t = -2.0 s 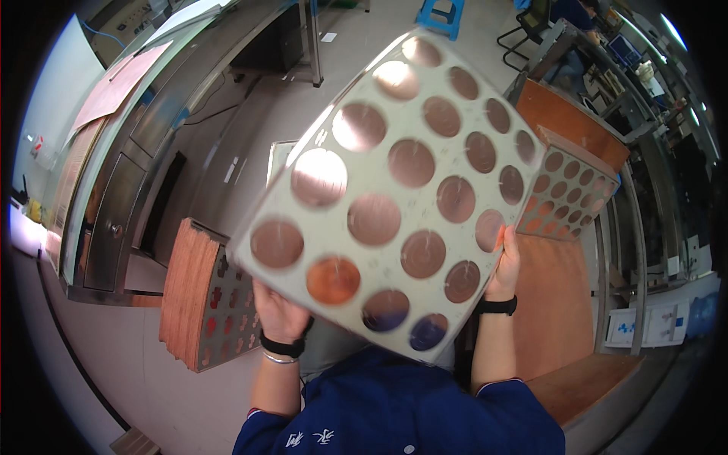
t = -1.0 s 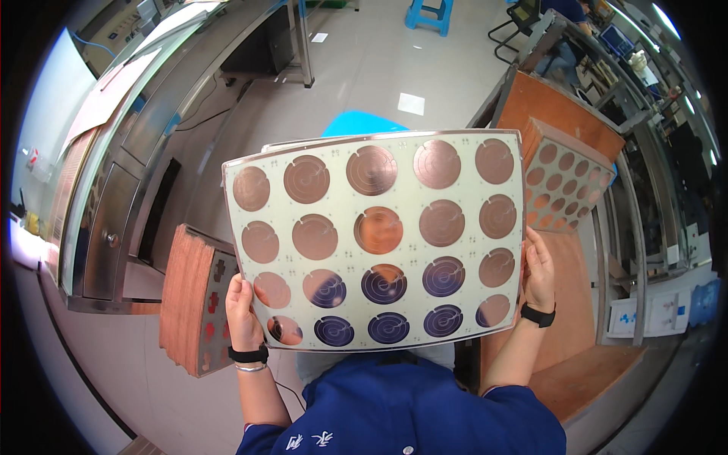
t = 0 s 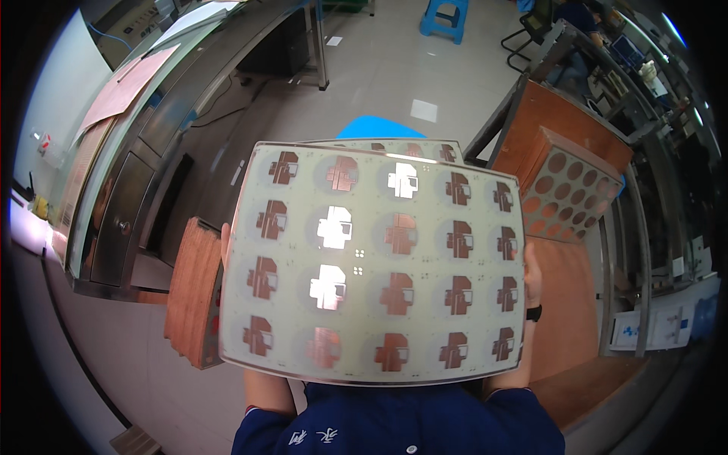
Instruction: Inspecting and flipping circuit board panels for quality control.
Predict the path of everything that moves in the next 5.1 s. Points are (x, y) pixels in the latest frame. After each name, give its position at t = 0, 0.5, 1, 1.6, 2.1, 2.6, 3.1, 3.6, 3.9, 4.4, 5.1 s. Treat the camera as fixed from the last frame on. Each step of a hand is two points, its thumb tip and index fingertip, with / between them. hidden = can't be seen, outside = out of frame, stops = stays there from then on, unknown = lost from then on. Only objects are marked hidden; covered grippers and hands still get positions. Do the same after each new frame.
pale green circuit board panel with copper circles: (392, 264) (372, 182) (375, 181) (389, 195) (412, 218) (413, 226) (413, 226) (418, 227) (452, 205) (579, 277) (571, 204)
left hand: (230, 253)/(244, 224) (316, 279)/(326, 251) (299, 267)/(303, 243) (287, 278)/(293, 255) (301, 293)/(306, 263) (308, 299)/(307, 267) (309, 298)/(306, 262) (314, 289)/(315, 261) (294, 248)/(292, 219) (308, 246)/(312, 225) (307, 251)/(312, 234)
right hand: (524, 246)/(505, 240) (475, 254)/(468, 230) (523, 253)/(510, 232) (515, 257)/(495, 238) (514, 250)/(496, 244) (511, 255)/(494, 245) (508, 259)/(490, 248) (506, 262)/(492, 245) (526, 269)/(518, 246) (590, 311)/(593, 303) (519, 195)/(546, 194)

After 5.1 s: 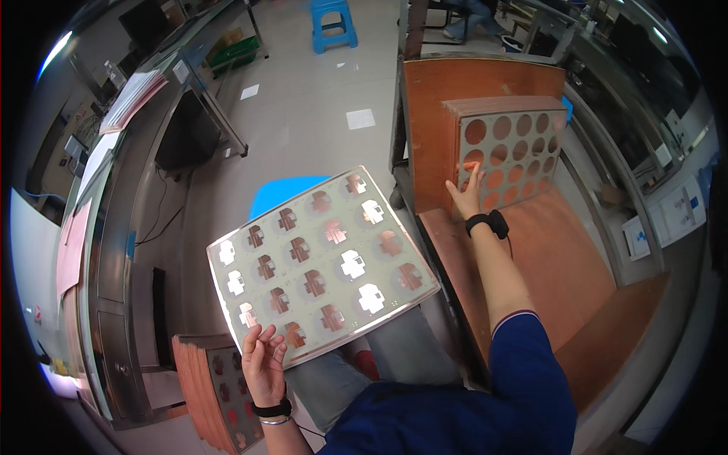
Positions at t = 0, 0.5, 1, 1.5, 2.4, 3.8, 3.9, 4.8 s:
pale green circuit board panel with copper circles: (322, 262) (322, 262) (312, 265) (296, 266) (275, 260) (309, 288) (311, 289) (343, 298)
left hand: (257, 345)/(256, 326) (232, 355)/(226, 343) (244, 353)/(242, 346) (234, 368)/(227, 350) (275, 365)/(265, 337) (256, 371)/(256, 350) (256, 372)/(256, 351) (241, 377)/(262, 349)
right hand: (454, 178)/(483, 162) (449, 201)/(452, 184) (416, 266)/(414, 246) (432, 252)/(426, 235) (408, 299)/(390, 279) (436, 277)/(419, 274) (437, 275)/(422, 276) (439, 242)/(418, 230)

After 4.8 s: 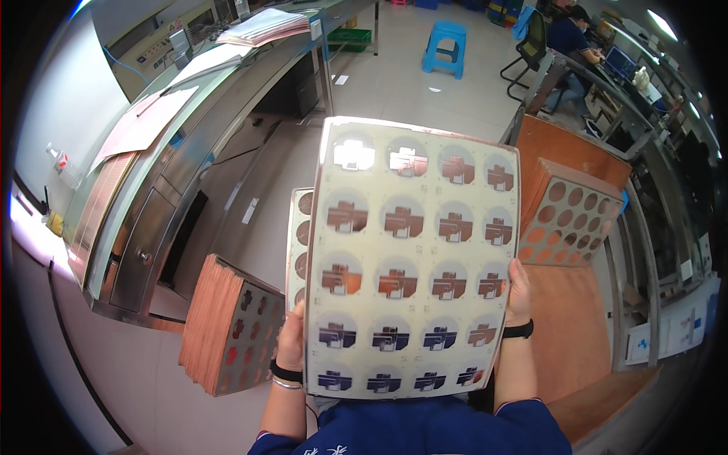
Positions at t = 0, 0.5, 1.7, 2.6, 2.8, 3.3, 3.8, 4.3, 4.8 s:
pale green circuit board panel with copper circles: (421, 279) (406, 223) (390, 278) (408, 282) (421, 298) (395, 297) (395, 213) (401, 235) (405, 252)
left hand: (291, 315)/(320, 298) (306, 309)/(313, 296) (276, 311)/(279, 298) (247, 312)/(250, 304) (259, 306)/(258, 296) (264, 283)/(273, 260) (321, 317)/(343, 289) (322, 312)/(318, 284) (314, 315)/(312, 288)
right hand: (513, 260)/(499, 246) (509, 274)/(498, 258) (529, 279)/(521, 263) (551, 265)/(548, 254) (561, 263)/(552, 248) (532, 264)/(511, 260) (500, 281)/(489, 274) (537, 284)/(523, 269) (517, 302)/(504, 286)

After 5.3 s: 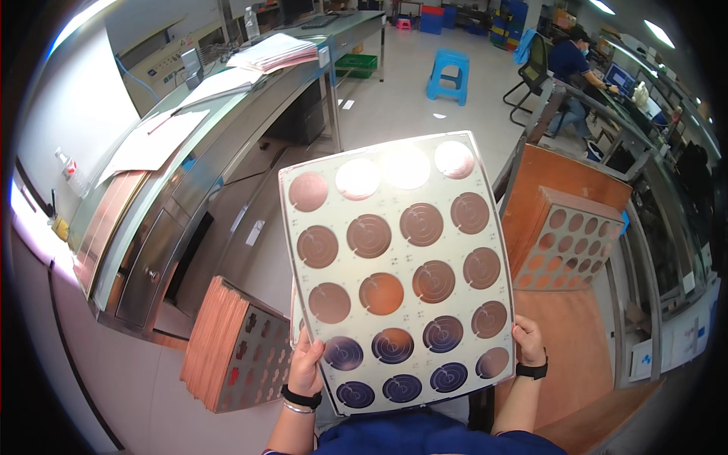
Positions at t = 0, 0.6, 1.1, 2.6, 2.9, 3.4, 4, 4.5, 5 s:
pale green circuit board panel with copper circles: (407, 284) (408, 276) (402, 280) (393, 283) (395, 281) (391, 281) (396, 282) (395, 292) (393, 293)
left hand: (319, 341)/(318, 315) (320, 332)/(322, 309) (317, 324)/(320, 306) (314, 329)/(311, 311) (314, 328)/(310, 309) (309, 332)/(304, 313) (317, 326)/(312, 307) (319, 327)/(316, 312) (372, 411)/(386, 389)
right hand: (516, 329)/(501, 318) (516, 316)/(500, 304) (519, 308)/(494, 298) (518, 310)/(492, 303) (516, 309)/(493, 301) (513, 313)/(492, 299) (506, 310)/(490, 300) (489, 319)/(478, 308) unknown

